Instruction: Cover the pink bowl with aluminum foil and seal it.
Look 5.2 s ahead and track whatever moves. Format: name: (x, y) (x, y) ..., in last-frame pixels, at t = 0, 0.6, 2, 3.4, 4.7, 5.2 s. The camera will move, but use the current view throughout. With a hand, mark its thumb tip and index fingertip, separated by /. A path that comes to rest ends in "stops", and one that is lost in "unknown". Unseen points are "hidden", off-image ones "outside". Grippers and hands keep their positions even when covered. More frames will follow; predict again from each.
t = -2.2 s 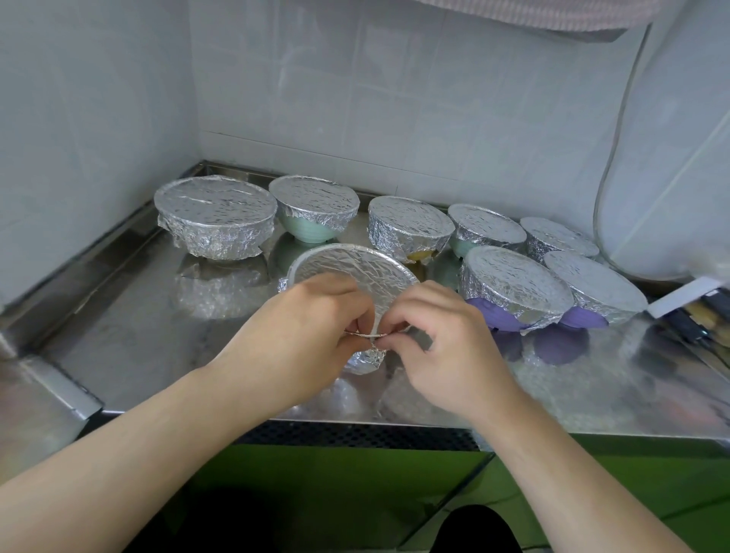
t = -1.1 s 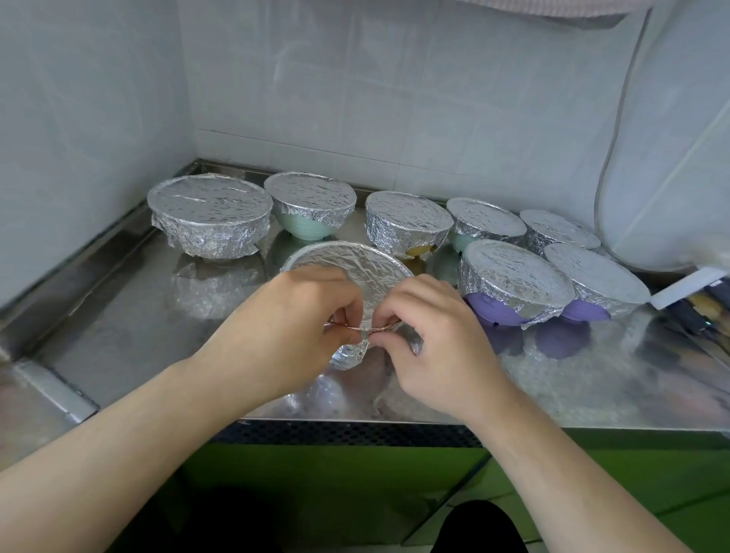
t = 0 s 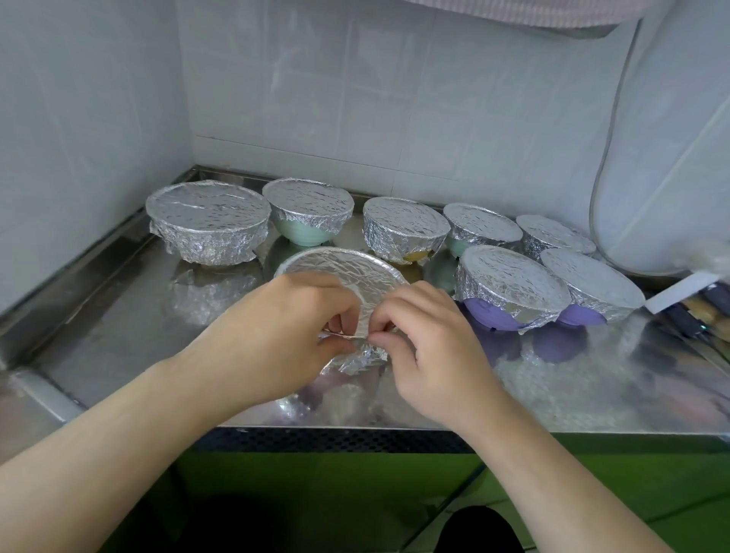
left hand: (356, 350)/(349, 334) (353, 335)/(352, 328) (343, 332)/(349, 327) stops
right hand: (377, 330)/(384, 336) (387, 359)/(387, 360) (369, 344)/(375, 356) (368, 333)/(383, 312) (351, 337)/(375, 342) (356, 338)/(377, 361)

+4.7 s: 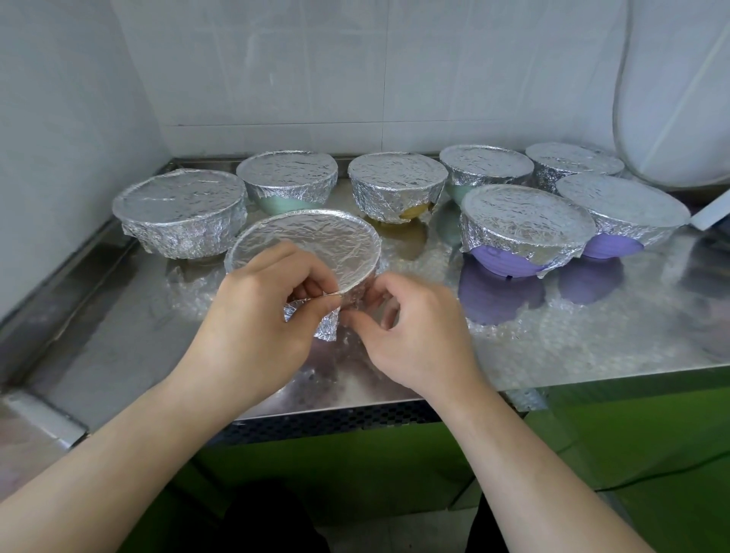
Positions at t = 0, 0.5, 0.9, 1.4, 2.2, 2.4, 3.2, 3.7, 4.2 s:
right hand: (340, 310)/(370, 311) (348, 310)/(375, 332) (356, 311)/(375, 328) (350, 311)/(366, 324) (364, 291)/(381, 313) (354, 306)/(371, 310) (360, 312)/(356, 325) (360, 296)/(365, 305) (356, 309)/(356, 319)

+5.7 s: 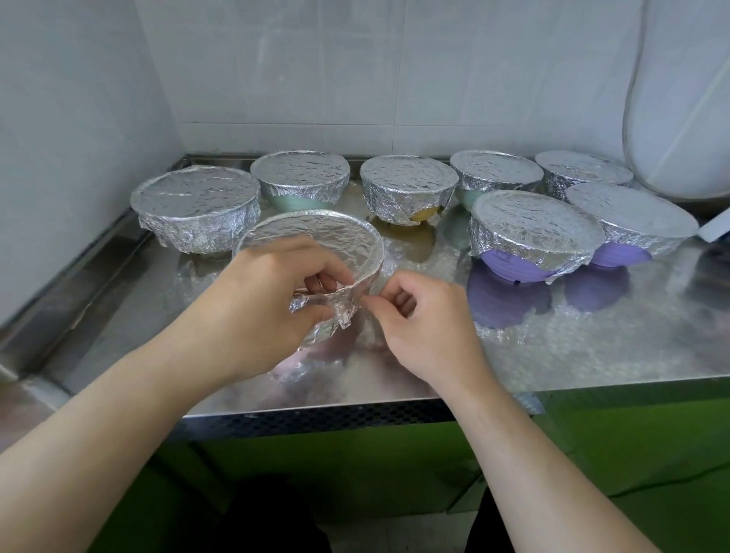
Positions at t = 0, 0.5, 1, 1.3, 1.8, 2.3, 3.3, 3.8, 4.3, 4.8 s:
foil-covered pink bowl: (322, 249) (318, 247) (318, 247) (315, 246) (316, 249) (311, 243) (306, 245) stops
left hand: (331, 315)/(349, 287) (341, 308)/(349, 288) (349, 303)/(351, 286) (344, 302)/(347, 290) (311, 309)/(327, 287) (328, 304)/(334, 291) (346, 306)/(350, 295) stops
right hand: (364, 294)/(386, 315) (346, 316)/(351, 319) (346, 334)/(341, 340) (370, 325)/(350, 330) (369, 318)/(356, 313) (340, 311)/(361, 309) (350, 322)/(373, 342) (379, 326)/(351, 328) (375, 330)/(343, 335) (393, 319)/(364, 320)

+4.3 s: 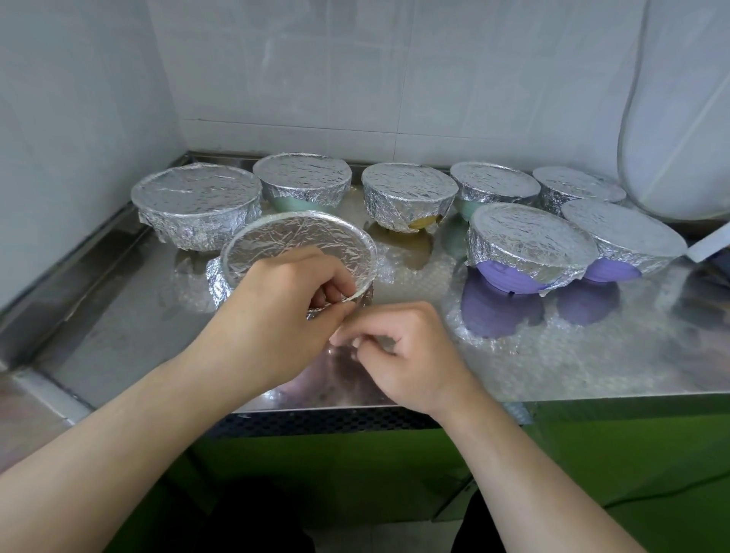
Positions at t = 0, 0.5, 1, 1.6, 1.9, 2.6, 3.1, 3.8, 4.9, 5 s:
foil-covered pink bowl: (306, 246) (306, 246) (326, 252) (323, 260) (327, 261) (328, 261) (326, 259) (315, 251) stops
left hand: (344, 311)/(350, 297) (343, 315)/(350, 301) (349, 330)/(348, 300) (330, 319)/(322, 304) (325, 320)/(328, 307) (334, 317)/(331, 299) (330, 312)/(324, 303) (340, 305)/(332, 301) stops
right hand: (372, 335)/(340, 338) (390, 324)/(361, 325) (377, 296)/(369, 287) (376, 297)/(369, 293) (367, 297)/(365, 298) (393, 288)/(379, 279) (391, 289)/(391, 284) (350, 318)/(367, 311) (360, 321)/(388, 292) (369, 321)/(394, 297)

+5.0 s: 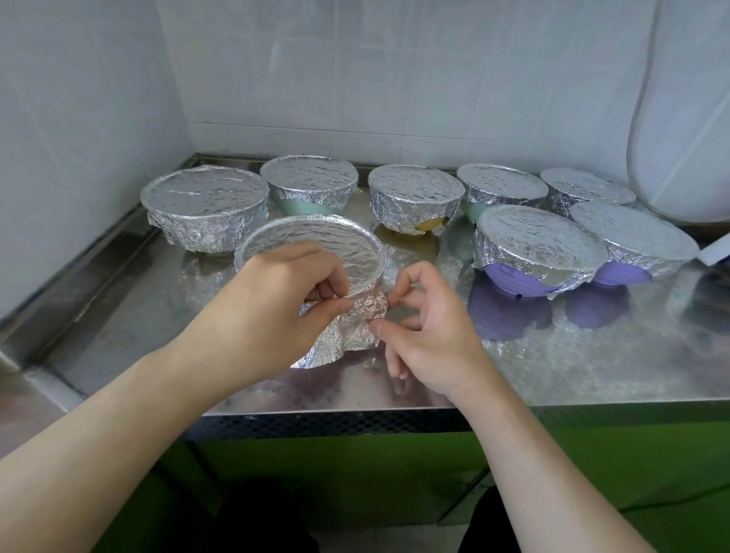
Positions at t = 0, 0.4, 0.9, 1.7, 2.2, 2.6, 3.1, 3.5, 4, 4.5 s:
left hand: (345, 305)/(341, 301) (346, 305)/(340, 301) (344, 304)/(340, 300) (348, 308)/(342, 307) (347, 306)/(344, 303) (347, 308)/(344, 305) (337, 326)/(337, 301) (323, 327)/(320, 304) (345, 327)/(336, 306) (328, 330)/(336, 298)
right hand: (376, 323)/(401, 299) (378, 323)/(392, 309) (356, 318)/(379, 331) (369, 318)/(371, 316) (389, 299)/(401, 302) (381, 313)/(375, 316) (362, 308)/(370, 290) (374, 296)/(373, 283) (358, 308)/(379, 302) (359, 316)/(369, 315)

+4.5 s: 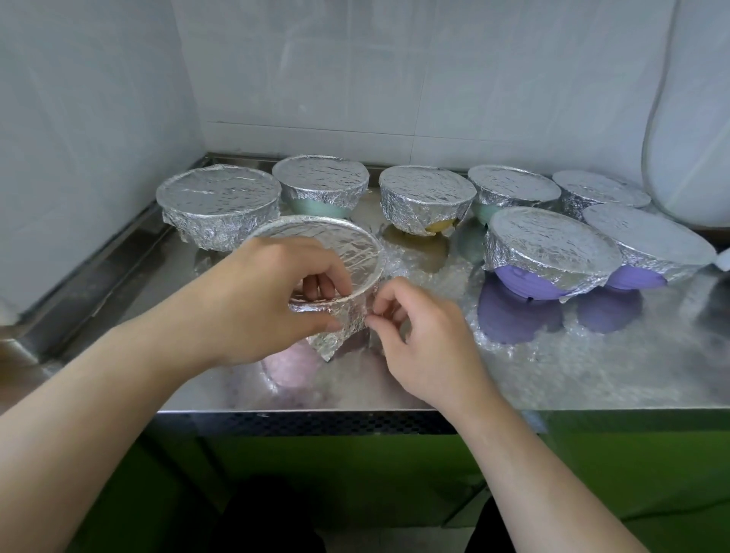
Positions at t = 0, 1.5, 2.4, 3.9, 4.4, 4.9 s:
foil-covered pink bowl: (326, 251) (312, 246) (311, 245) (315, 246) (317, 246) (329, 250)
left hand: (341, 329)/(349, 298) (344, 305)/(358, 290) (345, 304)/(357, 290) (343, 304)/(356, 289) (348, 308)/(360, 292) (340, 313)/(352, 301)
right hand: (370, 317)/(380, 316) (377, 338)/(393, 326) (359, 311)/(367, 318) (349, 320)/(374, 277) (323, 334)/(373, 274) (361, 299)/(371, 301)

